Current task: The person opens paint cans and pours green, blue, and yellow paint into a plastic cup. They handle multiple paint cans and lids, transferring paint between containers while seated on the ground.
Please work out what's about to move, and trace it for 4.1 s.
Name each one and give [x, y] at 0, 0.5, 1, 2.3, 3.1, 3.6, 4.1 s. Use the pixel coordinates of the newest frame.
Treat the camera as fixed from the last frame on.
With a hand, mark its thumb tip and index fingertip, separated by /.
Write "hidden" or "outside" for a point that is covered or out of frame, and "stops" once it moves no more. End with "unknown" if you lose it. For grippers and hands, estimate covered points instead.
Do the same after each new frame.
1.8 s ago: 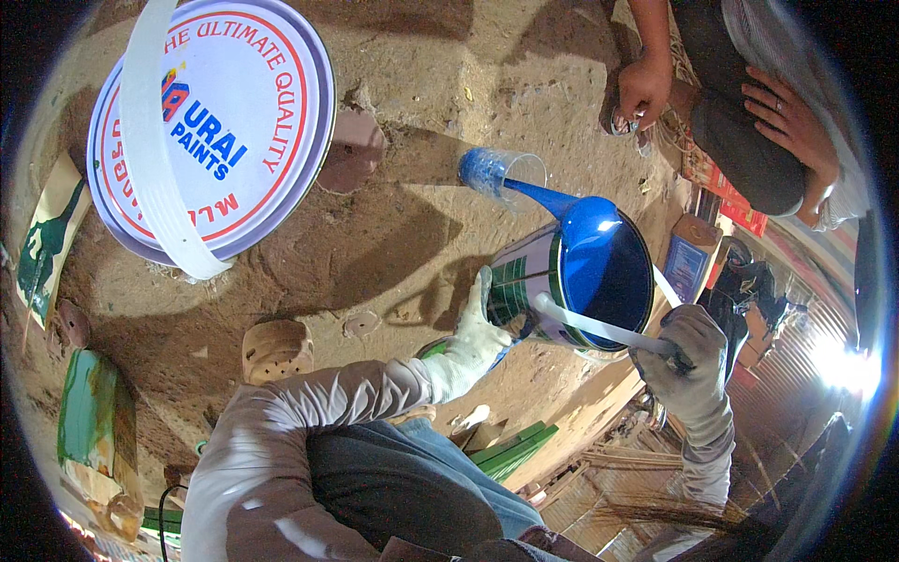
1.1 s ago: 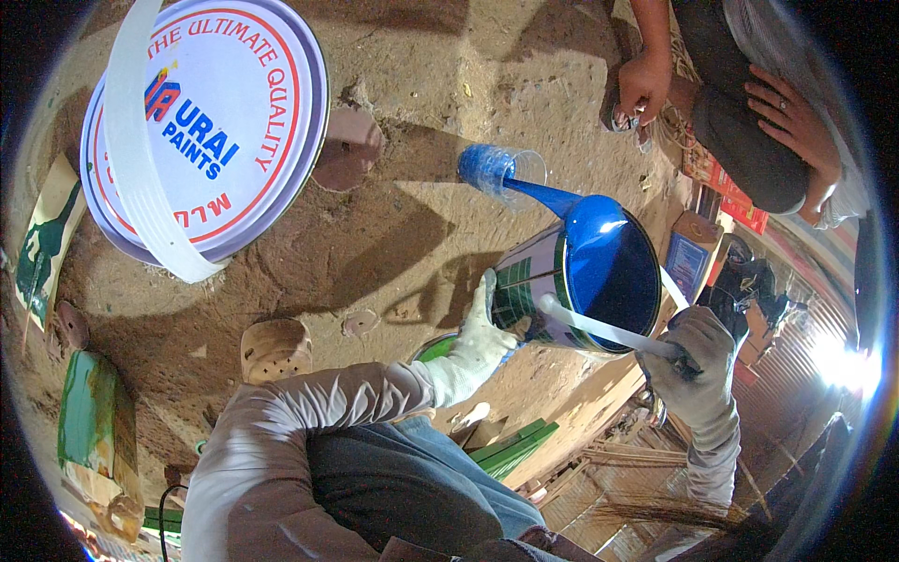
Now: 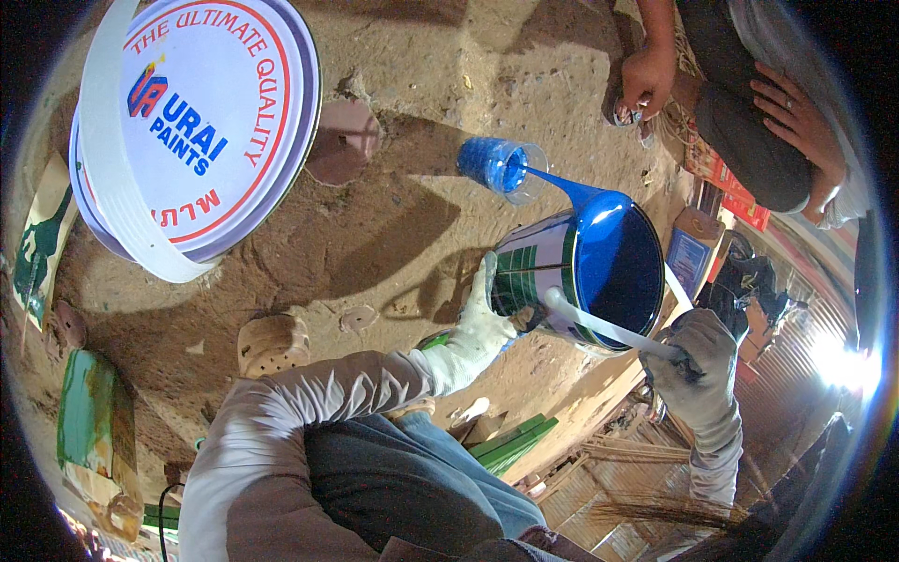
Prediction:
left hand: [510, 308]/[493, 253] [513, 331]/[492, 268] [523, 332]/[495, 272] [540, 316]/[500, 251] [534, 301]/[494, 244] [531, 302]/[499, 246] [520, 297]/[495, 246]

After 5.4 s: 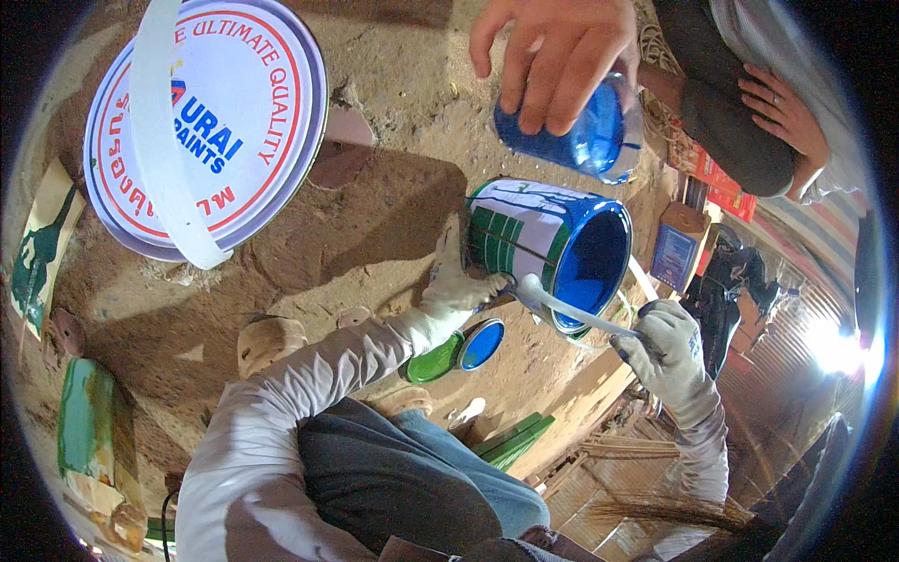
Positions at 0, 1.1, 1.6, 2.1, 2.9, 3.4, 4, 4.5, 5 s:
open can of blue paint: [551, 251] [509, 288] [505, 286] [509, 289] [519, 295] [534, 307] [541, 316] [518, 293] [509, 294]
left hand: [512, 282]/[457, 211] [413, 226]/[470, 232] [415, 242]/[444, 213] [474, 270]/[476, 219] [529, 334]/[526, 251] [467, 306]/[539, 284] [427, 303]/[504, 297] [501, 224]/[503, 205] [491, 294]/[524, 222]
right hand: [616, 346]/[643, 347] [532, 373]/[544, 366] [527, 373]/[540, 369] [529, 376]/[540, 372] [526, 374]/[540, 365] [520, 369]/[534, 359] [515, 357]/[527, 346] [505, 368]/[522, 359] [515, 378]/[533, 372]

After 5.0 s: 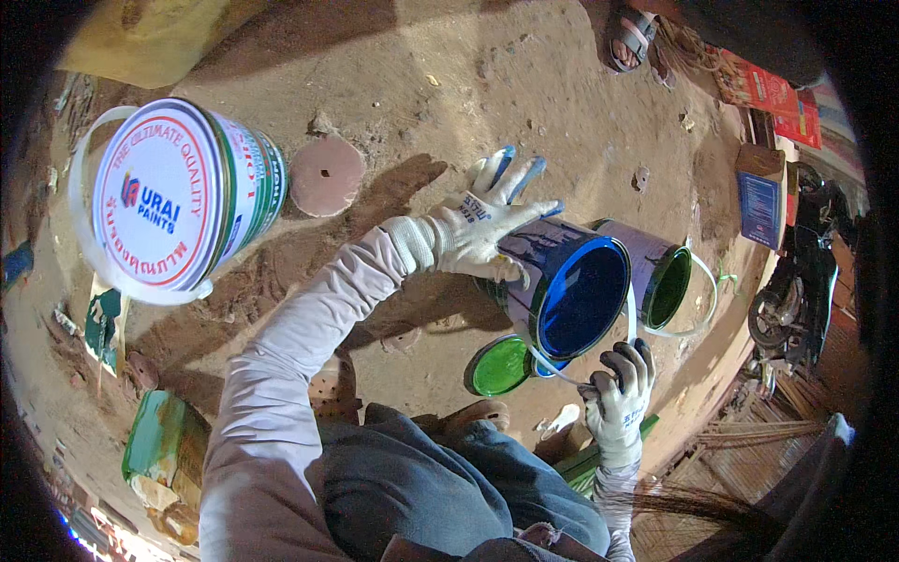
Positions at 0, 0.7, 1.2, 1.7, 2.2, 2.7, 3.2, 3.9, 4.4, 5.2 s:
open can of blue paint: [560, 288] [566, 293] [557, 289] [559, 289] [565, 289] [590, 310] [591, 309] [597, 313] [577, 299] [583, 312]
left hand: [523, 292]/[554, 200] [525, 327]/[577, 233] [542, 253]/[583, 229] [559, 228]/[575, 188] [528, 358]/[580, 258] [483, 358]/[550, 283] [479, 364]/[542, 297] [564, 306]/[630, 252] [655, 138]/[657, 174] [538, 244]/[577, 272]
right hand: [577, 386]/[598, 376] [576, 388]/[597, 376] [575, 390]/[597, 378] [579, 387]/[594, 373] [568, 377]/[588, 362] [570, 363]/[583, 357] [564, 358]/[582, 350] [570, 360]/[584, 359] [561, 365]/[576, 354] [564, 374]/[576, 366]

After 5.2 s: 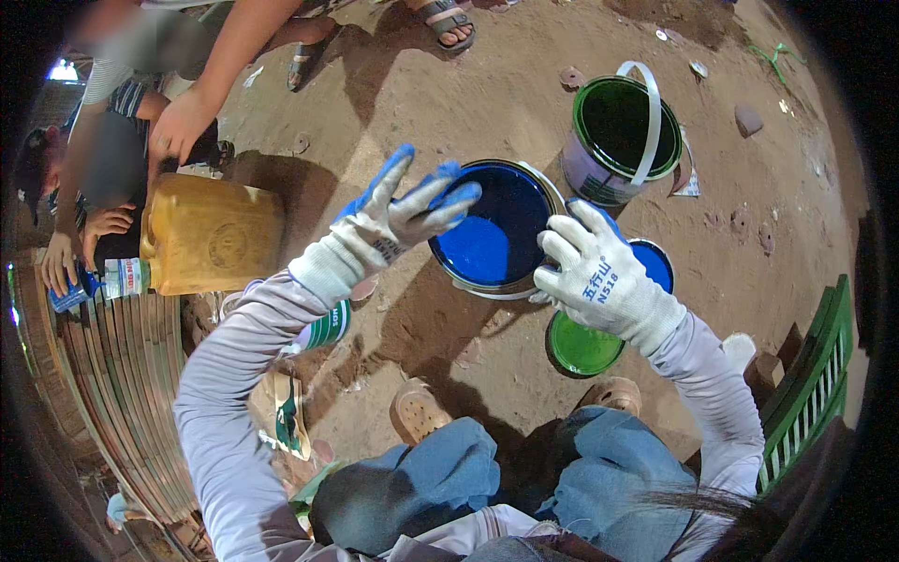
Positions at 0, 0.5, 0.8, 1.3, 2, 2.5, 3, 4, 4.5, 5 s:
left hand: [422, 218]/[470, 206] [413, 160]/[467, 158] [412, 174]/[463, 168] [393, 216]/[432, 187] [402, 242]/[411, 231] [399, 238]/[442, 224] [401, 173]/[449, 153] [415, 227]/[438, 211] [405, 188]/[443, 169] [420, 179]/[436, 162]

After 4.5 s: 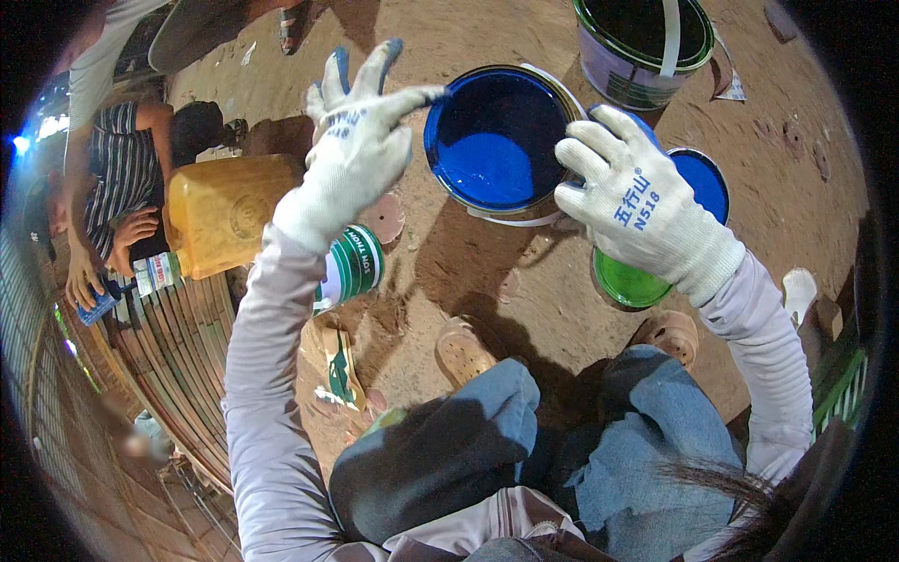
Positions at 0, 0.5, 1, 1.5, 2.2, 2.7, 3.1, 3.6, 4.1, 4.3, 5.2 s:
left hand: [395, 124]/[435, 95] [417, 111]/[433, 90] [397, 172]/[406, 156] [411, 180]/[428, 156] [422, 199]/[459, 201] [415, 179]/[451, 171] [431, 118]/[466, 81] [408, 103]/[443, 94] [400, 129]/[423, 105] [404, 159]/[415, 135] [376, 174]/[419, 146]

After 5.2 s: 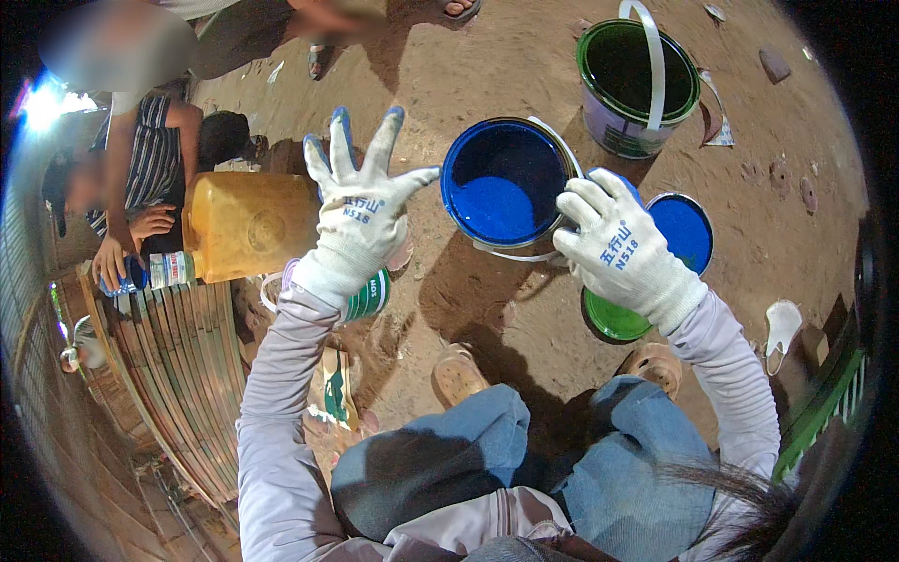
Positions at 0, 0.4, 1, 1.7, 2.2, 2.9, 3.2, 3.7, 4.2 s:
left hand: [396, 204]/[436, 183] [473, 236]/[483, 217] [470, 307]/[437, 277] [487, 337]/[469, 304] [506, 333]/[485, 299] [513, 334]/[493, 301] stops

